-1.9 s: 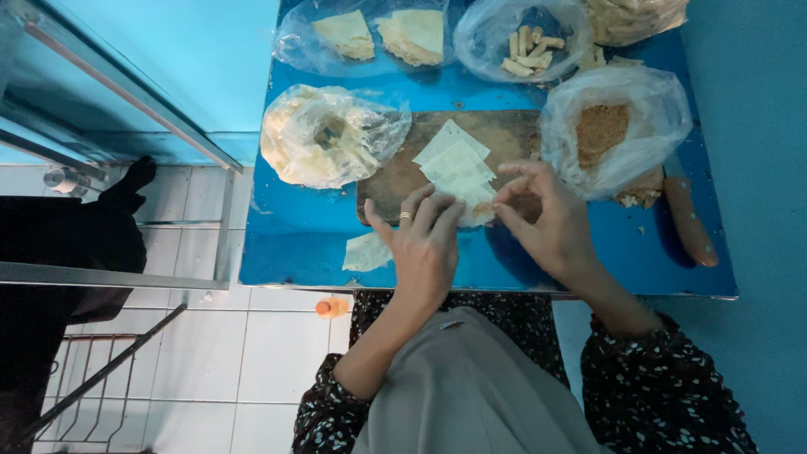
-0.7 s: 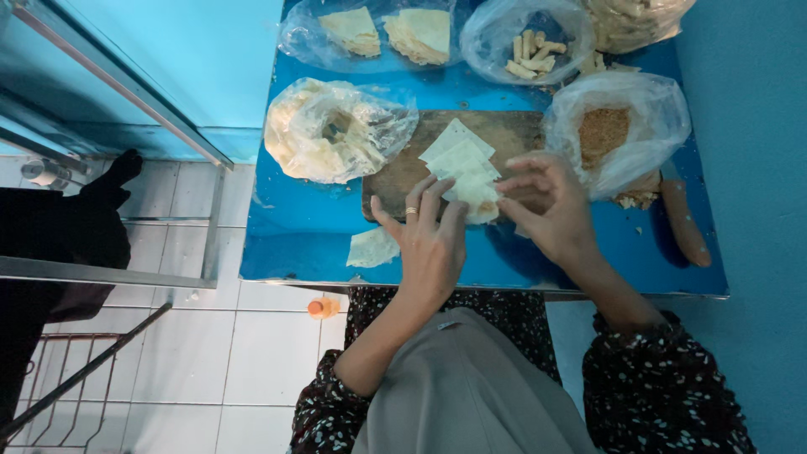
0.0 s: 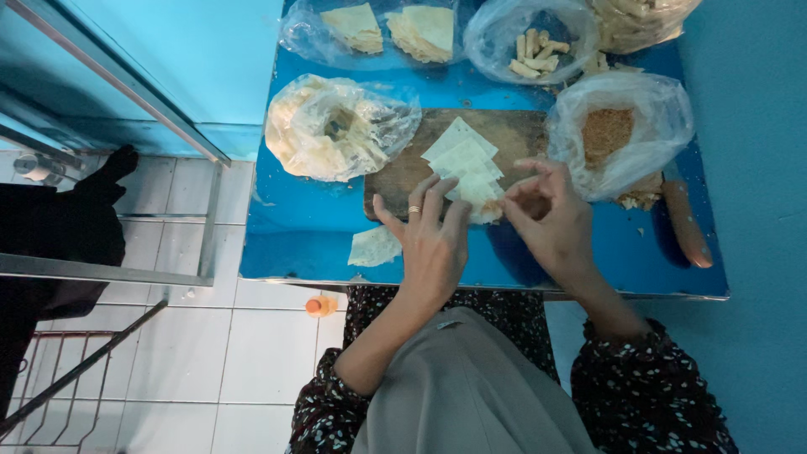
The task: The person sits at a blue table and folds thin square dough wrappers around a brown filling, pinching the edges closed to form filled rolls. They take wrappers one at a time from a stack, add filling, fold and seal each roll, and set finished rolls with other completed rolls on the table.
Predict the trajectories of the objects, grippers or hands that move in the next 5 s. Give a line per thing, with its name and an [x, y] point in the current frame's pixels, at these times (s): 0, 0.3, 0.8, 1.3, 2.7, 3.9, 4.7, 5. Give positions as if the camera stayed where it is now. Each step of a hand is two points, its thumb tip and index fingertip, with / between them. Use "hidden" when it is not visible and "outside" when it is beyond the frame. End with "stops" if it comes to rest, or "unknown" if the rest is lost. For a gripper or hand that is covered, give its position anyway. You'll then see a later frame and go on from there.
thin dough wrapper with brown filling: [482, 204] [470, 199] [461, 191] [482, 170] [499, 142] [491, 131] [500, 65] [488, 88]
left hand: [462, 217]/[464, 209] [455, 211]/[459, 205] [448, 218]/[453, 204] [470, 184]/[461, 179] [472, 158]/[471, 151] [469, 146]/[464, 146] [470, 165]/[448, 119] [468, 162]/[445, 119]
right hand: [503, 202]/[522, 166] [497, 195]/[514, 160] [481, 198]/[478, 183] [484, 182]/[493, 163] [492, 153]/[493, 143] [484, 149]/[495, 128] [481, 100]/[492, 67] [480, 131]/[479, 97]

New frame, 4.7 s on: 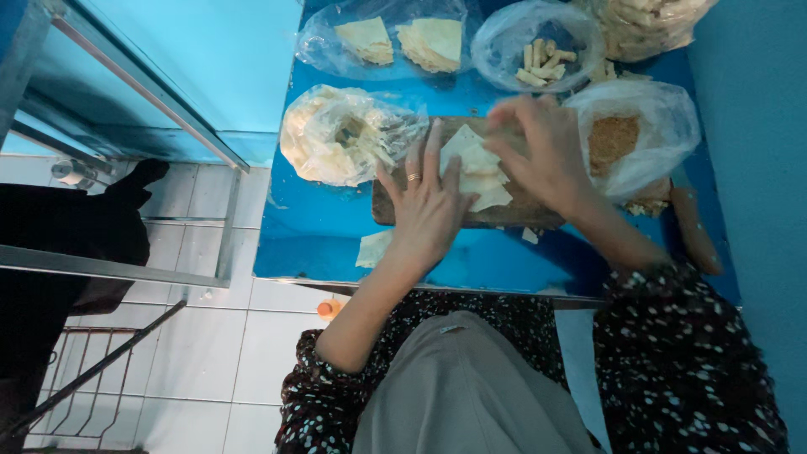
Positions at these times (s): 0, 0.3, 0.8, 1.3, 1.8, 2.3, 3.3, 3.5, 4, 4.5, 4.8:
thin dough wrapper with brown filling: [492, 141] [485, 152] [535, 73] [514, 101] stops
thin pale dough wrapper: [487, 194] [487, 194] [487, 194] [487, 194] [487, 194] [467, 185] [484, 184] [483, 186] [479, 187] [474, 195] [474, 198]
left hand: [474, 200]/[454, 161] [472, 197]/[452, 160] [467, 201]/[445, 153] [468, 193]/[446, 183] [445, 192]/[433, 192] [454, 197]/[440, 187] [473, 189]/[470, 179] [456, 198]/[472, 166] [459, 190]/[465, 155] [459, 206]/[460, 196] [458, 212]/[455, 202]
right hand: [483, 147]/[491, 119] [483, 171]/[481, 143] [559, 70]/[568, 41] [606, 144]/[614, 115] [586, 152]/[602, 124] [471, 192]/[474, 172] [506, 190]/[511, 155] [507, 185]/[511, 150] [504, 180]/[510, 152] [488, 194]/[497, 174] [484, 198]/[484, 188]

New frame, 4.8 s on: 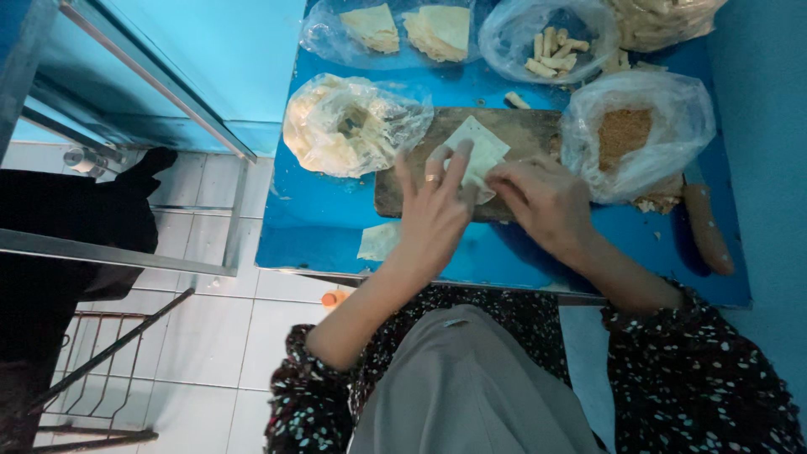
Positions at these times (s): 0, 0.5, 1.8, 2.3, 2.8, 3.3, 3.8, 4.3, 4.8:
thin pale dough wrapper: [483, 187] [480, 170] [491, 155] [487, 150] [488, 151] [488, 151] [485, 150] stops
left hand: [466, 202]/[463, 191] [470, 174]/[465, 168] [479, 160]/[478, 153] [475, 159]/[477, 154] [477, 152]/[476, 152] [476, 150]/[477, 148] [468, 166]/[478, 152] [470, 158]/[476, 149] [471, 159]/[473, 150]
right hand: [493, 187]/[493, 176] [490, 171]/[493, 155] [495, 155]/[502, 134] [492, 164]/[496, 139] [490, 158]/[497, 131] [499, 154]/[497, 128] [496, 165]/[493, 134] [480, 166]/[491, 132] [490, 154]/[495, 132]

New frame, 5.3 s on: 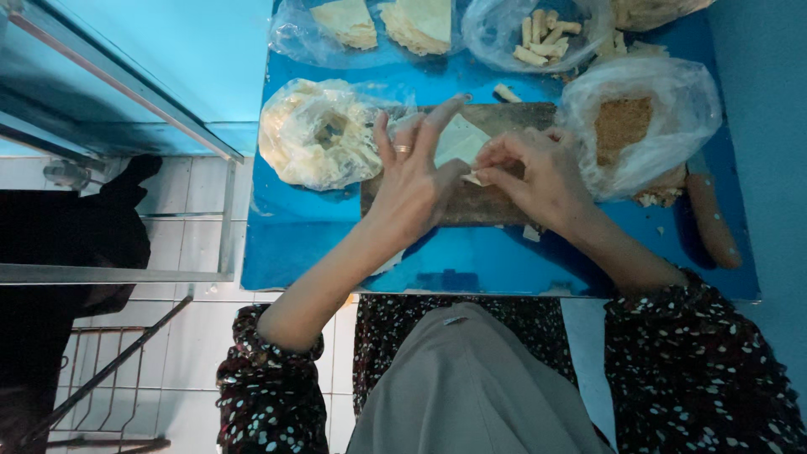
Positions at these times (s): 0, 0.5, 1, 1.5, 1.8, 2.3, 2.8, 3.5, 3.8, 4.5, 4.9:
thin pale dough wrapper: [474, 175] [478, 172] [472, 171] [474, 174] [473, 178] [470, 175] [480, 160] [476, 161] [479, 164] [483, 161] [487, 151]
left hand: [450, 182]/[451, 174] [448, 200]/[466, 183] [452, 191]/[472, 185] [449, 189]/[461, 175] [456, 188]/[456, 180] [455, 187]/[447, 178] [460, 183]/[457, 172] [444, 177]/[448, 168] [447, 180]/[455, 170] [456, 197]/[469, 180] [455, 199]/[468, 187]
right hand: [481, 178]/[485, 163] [495, 171]/[492, 158] [484, 179]/[491, 161] [480, 179]/[494, 163] [480, 181]/[489, 167] [476, 186]/[481, 168] [498, 166]/[495, 148] [499, 170]/[501, 157] [496, 175]/[502, 151] [499, 169]/[503, 149] [507, 156]/[517, 135]

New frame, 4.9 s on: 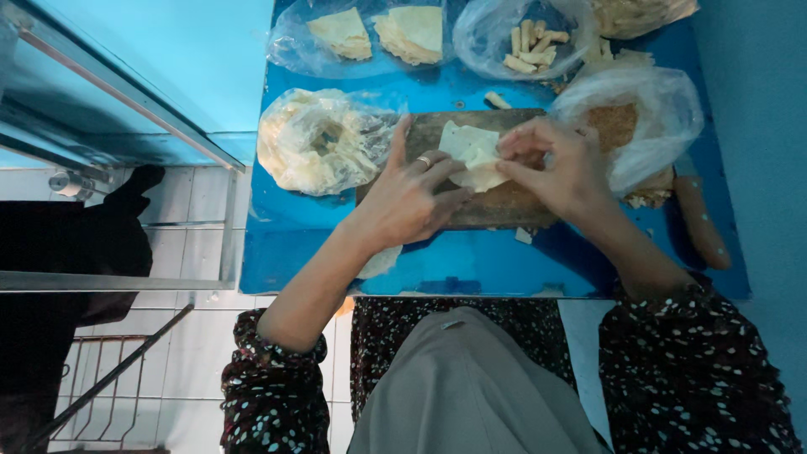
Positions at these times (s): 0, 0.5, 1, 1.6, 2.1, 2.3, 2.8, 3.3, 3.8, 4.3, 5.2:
thin pale dough wrapper: [480, 161] [479, 160] [458, 211] [471, 207] [469, 215] [469, 216] [466, 213] [459, 202] [461, 201] [469, 200] [478, 197]
left hand: [451, 207]/[464, 195] [446, 205]/[439, 200] [412, 215]/[416, 205] [457, 243]/[454, 223] [462, 243]/[453, 239] [464, 243]/[455, 237] [464, 244]/[456, 234] [449, 241]/[448, 222] [448, 238]/[439, 214] [454, 236]/[444, 210] [465, 231]/[453, 217]
right hand: [499, 166]/[508, 146] [502, 168]/[515, 148] [487, 223]/[478, 215] [510, 212]/[509, 197] [487, 194]/[477, 168] [486, 192]/[473, 166] [486, 198]/[480, 171] [484, 197]/[478, 160] [487, 209]/[487, 199] [506, 216]/[504, 196] [500, 208]/[495, 194]

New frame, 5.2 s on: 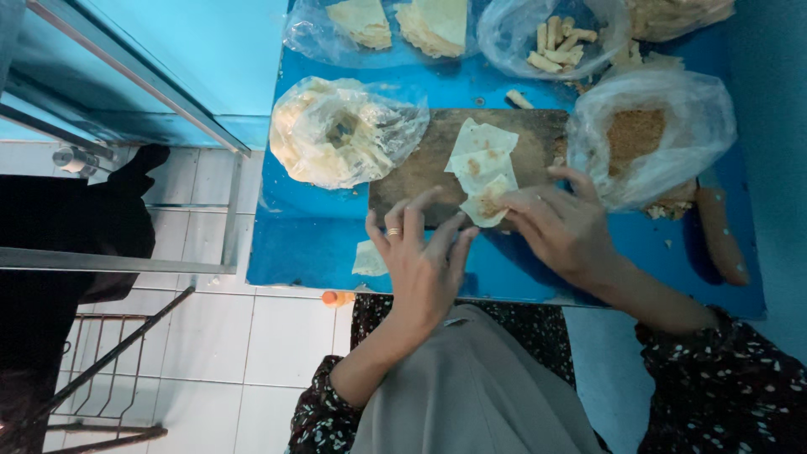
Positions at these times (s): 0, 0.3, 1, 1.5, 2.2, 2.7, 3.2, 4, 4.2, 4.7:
left hand: [473, 236]/[462, 221] [457, 217]/[452, 202] [450, 199]/[447, 189] [479, 229]/[471, 214] [478, 233]/[476, 212] [466, 233]/[471, 213] [477, 236]/[471, 211] [471, 228]/[467, 209] [459, 231]/[455, 218] [468, 236]/[465, 210]
right hand: [508, 214]/[505, 201] [507, 222]/[509, 198] [506, 201]/[508, 168] [503, 208]/[496, 196] [502, 228]/[506, 197] [503, 222]/[500, 202] [504, 224]/[510, 194] [507, 211]/[515, 185] [504, 212]/[516, 188] [496, 214]/[503, 188]

